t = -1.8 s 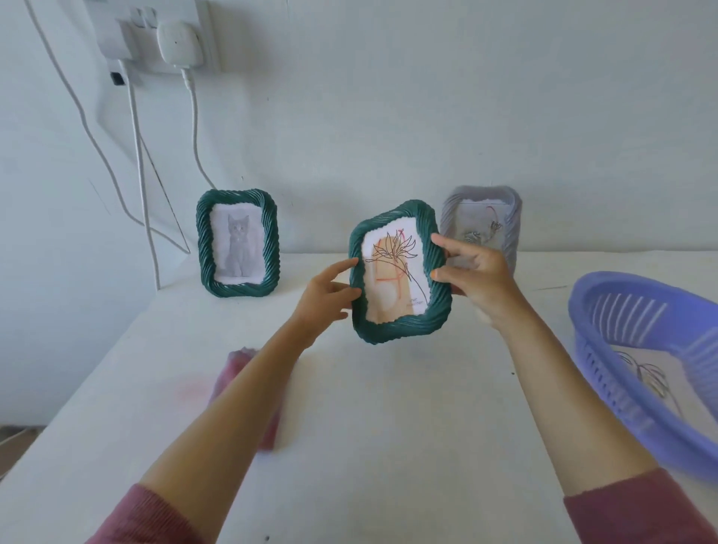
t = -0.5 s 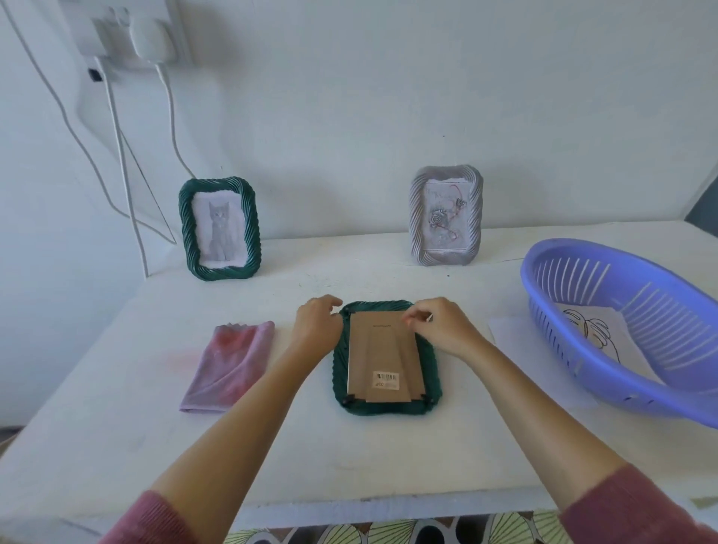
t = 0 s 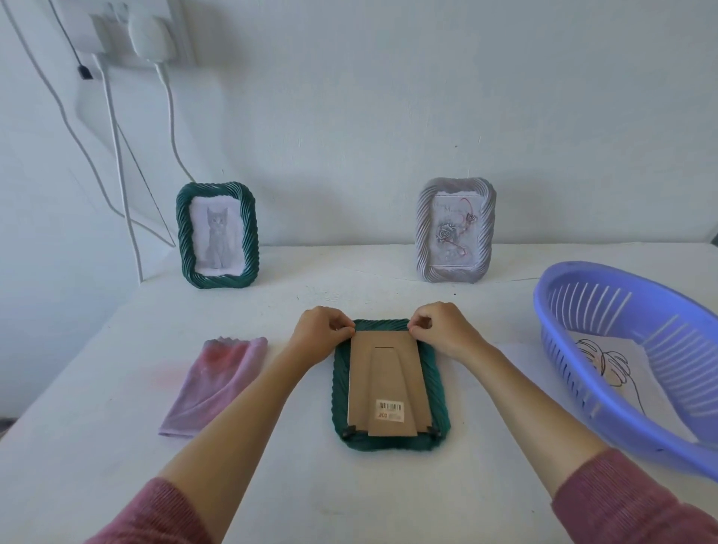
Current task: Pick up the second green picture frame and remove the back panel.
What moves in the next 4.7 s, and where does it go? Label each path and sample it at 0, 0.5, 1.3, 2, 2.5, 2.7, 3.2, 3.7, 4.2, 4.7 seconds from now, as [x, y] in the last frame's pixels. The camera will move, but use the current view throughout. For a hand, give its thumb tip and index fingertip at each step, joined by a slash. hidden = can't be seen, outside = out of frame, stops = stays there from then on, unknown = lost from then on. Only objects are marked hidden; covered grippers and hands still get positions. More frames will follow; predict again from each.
green rope-pattern picture frame: [389, 385] [395, 383] [406, 375] [405, 379] [405, 379] [406, 376] [405, 375] [410, 376] [415, 381] [412, 382]
brown cardboard back panel: [388, 381] [393, 381] [403, 372] [403, 377] [405, 378] [405, 374] [401, 371] [404, 372] [408, 366] [331, 339]
left hand: [351, 328]/[353, 328] [358, 319]/[358, 321] [367, 358]/[363, 349] [376, 432]/[374, 416] [374, 413]/[374, 411] [361, 359]/[358, 349] [362, 356]/[369, 351] [367, 356]/[382, 363] [385, 348]/[379, 335] [305, 338]/[300, 312]
right hand: [414, 328]/[411, 333] [417, 324]/[415, 327] [437, 356]/[436, 352] [439, 441]/[442, 416] [435, 442]/[438, 431] [446, 375]/[444, 365] [431, 368]/[433, 351] [432, 368]/[435, 352] [435, 367]/[436, 351] [435, 369]/[429, 349]

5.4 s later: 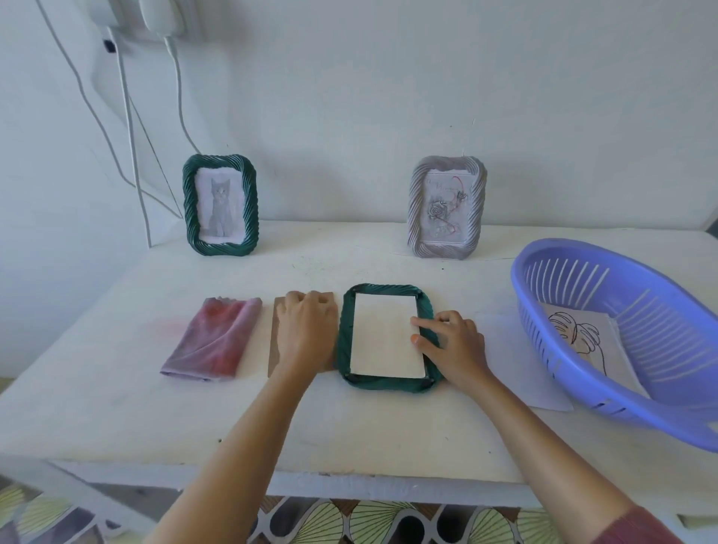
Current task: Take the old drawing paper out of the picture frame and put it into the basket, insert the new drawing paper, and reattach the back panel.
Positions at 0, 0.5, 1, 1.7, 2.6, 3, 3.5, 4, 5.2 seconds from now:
flower drawing paper with orange arch: [386, 335] [387, 335] [420, 295] [529, 353] [518, 366] stops
monstera leaf drawing paper: [587, 345] [587, 345] [587, 345] hidden [588, 340] [598, 340] [466, 280] [388, 317] [386, 327]
left hand: [324, 303]/[322, 300] [357, 320]/[352, 319] [384, 281]/[386, 283] [488, 346]/[491, 344] [551, 307]/[534, 280] [546, 296]/[529, 275] [466, 263]/[473, 279] [366, 317]/[374, 313] [370, 331]/[359, 306]
right hand: [414, 334]/[411, 317] [413, 334]/[411, 317] [501, 304]/[520, 267] [544, 331]/[557, 312] [618, 387]/[639, 385] [641, 360]/[646, 362] [468, 300]/[466, 297] [418, 321]/[430, 300] [418, 326]/[417, 318]

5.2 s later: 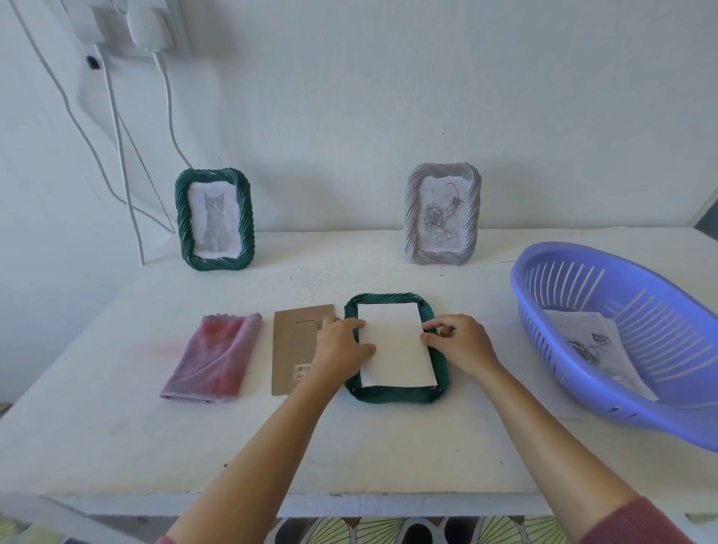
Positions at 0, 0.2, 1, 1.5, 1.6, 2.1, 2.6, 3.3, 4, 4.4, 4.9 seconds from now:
brown cardboard back panel: [301, 348] [301, 348] [308, 347] [305, 352] [305, 351] [334, 305] [396, 334] [395, 341] stops
left hand: [374, 342]/[360, 317] [373, 342]/[360, 316] [308, 348]/[276, 321] [310, 358]/[269, 320] [314, 358]/[273, 318] [340, 311]/[322, 267] [403, 330]/[376, 311] [396, 337]/[367, 322] [397, 341]/[375, 344] [408, 366]/[369, 351] [379, 347]/[363, 326]
right hand: [421, 335]/[420, 326] [420, 334]/[416, 324] [421, 336]/[415, 323] [420, 335]/[414, 323] [420, 336]/[414, 324] [418, 309]/[412, 297] [422, 329]/[420, 314] [425, 337]/[416, 335] [425, 323]/[428, 321] [428, 322]/[424, 323] [431, 326]/[437, 337]

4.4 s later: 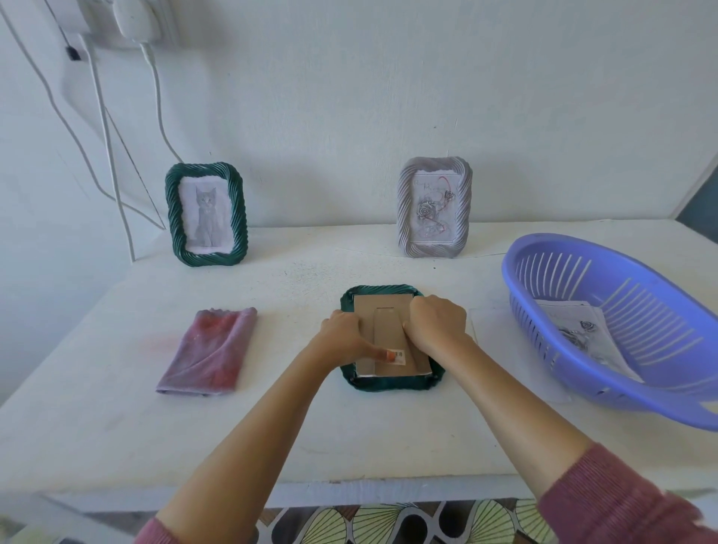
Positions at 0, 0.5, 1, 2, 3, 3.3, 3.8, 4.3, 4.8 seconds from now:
left hand: [403, 356]/[365, 342] [375, 337]/[359, 318] [372, 378]/[353, 369] [367, 376]/[366, 369] [337, 303]/[344, 314] [348, 292]/[349, 291] [359, 288]/[360, 284] [360, 288]/[361, 290] [342, 313]/[347, 308]
right hand: [422, 313]/[418, 314] [426, 316]/[431, 327] [415, 380]/[425, 354] [425, 376]/[435, 379] [422, 310]/[426, 317] [408, 290]/[405, 286] [409, 292]/[407, 292] [414, 292]/[408, 296] [428, 327]/[420, 316]

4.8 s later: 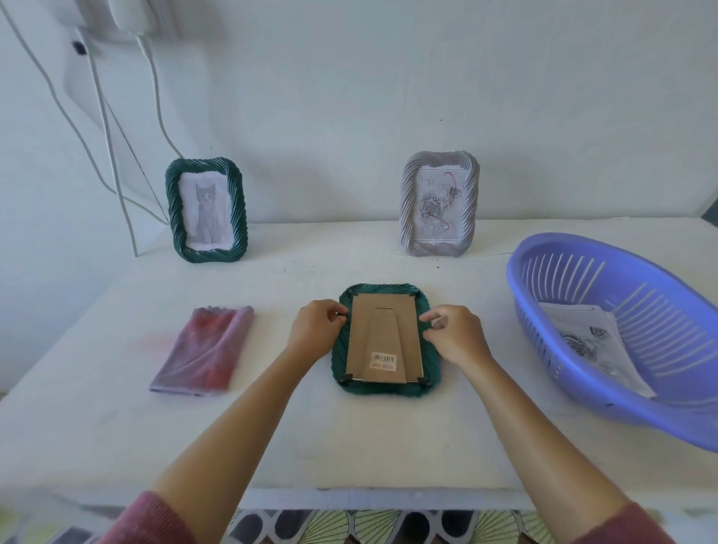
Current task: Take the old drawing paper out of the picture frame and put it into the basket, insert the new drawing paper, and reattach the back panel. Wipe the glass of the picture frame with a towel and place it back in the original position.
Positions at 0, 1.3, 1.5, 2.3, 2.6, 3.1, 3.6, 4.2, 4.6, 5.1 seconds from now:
green rope-pattern picture frame: [386, 339] [333, 341] [334, 345] [328, 347] [333, 345] [336, 344] [336, 344] [337, 343] [337, 343] [324, 352]
monstera leaf drawing paper: hidden [332, 337] [333, 339] [338, 318] [332, 339] [332, 327] [333, 329] [333, 331] [335, 329] [319, 356]
pink folded towel: [204, 350] [204, 350] [204, 350] [313, 329] [366, 265] [343, 354] [354, 351] [354, 350] [347, 360] [342, 293]
left hand: [340, 313]/[346, 308] [301, 324]/[298, 304] [282, 321]/[276, 296] [300, 269]/[307, 273] [295, 304]/[294, 288] [296, 318]/[297, 293] [295, 317]/[299, 295] [297, 316]/[300, 294] [297, 317]/[299, 295] [312, 270]/[286, 248]
right hand: [428, 330]/[420, 317] [367, 327]/[377, 299] [367, 327]/[376, 299] [286, 298]/[283, 305] [369, 267]/[364, 258] [334, 373]/[310, 354] [357, 366]/[326, 347] [370, 359]/[334, 345] [352, 371]/[314, 354] [340, 268]/[326, 268]

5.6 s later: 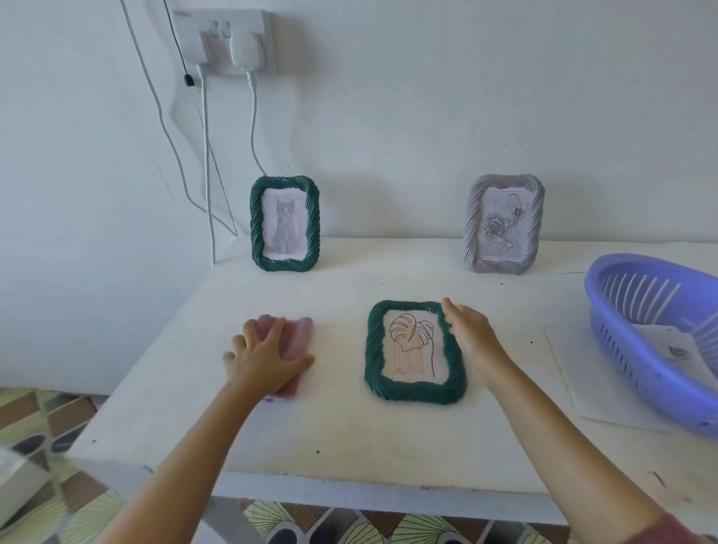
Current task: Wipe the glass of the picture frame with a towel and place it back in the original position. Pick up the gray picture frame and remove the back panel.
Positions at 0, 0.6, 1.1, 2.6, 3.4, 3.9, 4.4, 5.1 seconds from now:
green rope-pattern picture frame: [414, 351] [419, 350] [398, 235] [389, 225] stops
monstera leaf drawing paper: [414, 347] [417, 345] [397, 234] [388, 225] stops
gray rope-pattern picture frame: [504, 223] [504, 223] [504, 223] [504, 223] [504, 223] [503, 228] [494, 236] [472, 267]
left hand: [312, 353]/[285, 317] [386, 352]/[379, 349] [372, 248]/[364, 228] [363, 256]/[353, 238] [364, 252]/[349, 239] [380, 260]/[387, 252] [458, 253]/[449, 231] [423, 292]/[422, 277]
right hand: [442, 300]/[441, 322] [441, 344]/[445, 351] [417, 238]/[408, 232] [411, 252]/[419, 233] [423, 240]/[437, 232] [526, 239]/[551, 220] [517, 266]/[534, 238] [513, 272]/[524, 235]

